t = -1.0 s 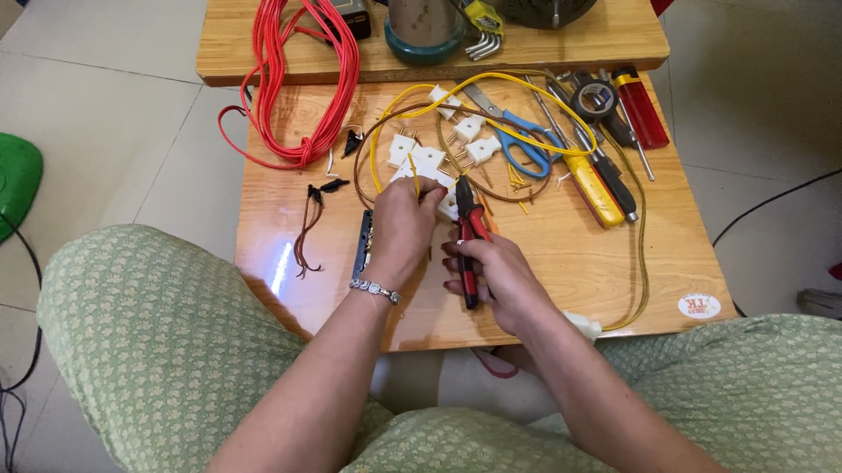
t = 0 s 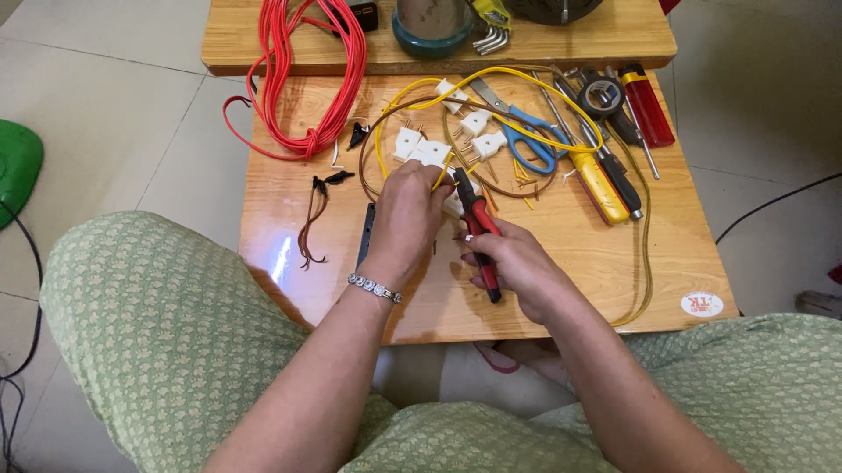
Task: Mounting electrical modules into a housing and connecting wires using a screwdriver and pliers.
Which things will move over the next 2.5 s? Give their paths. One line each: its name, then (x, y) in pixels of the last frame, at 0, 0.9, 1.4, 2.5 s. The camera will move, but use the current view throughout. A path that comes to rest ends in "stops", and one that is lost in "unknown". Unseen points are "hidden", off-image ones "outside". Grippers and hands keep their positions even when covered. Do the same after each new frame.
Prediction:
yellow wire: (442, 173) (447, 180) (448, 180) (456, 191)

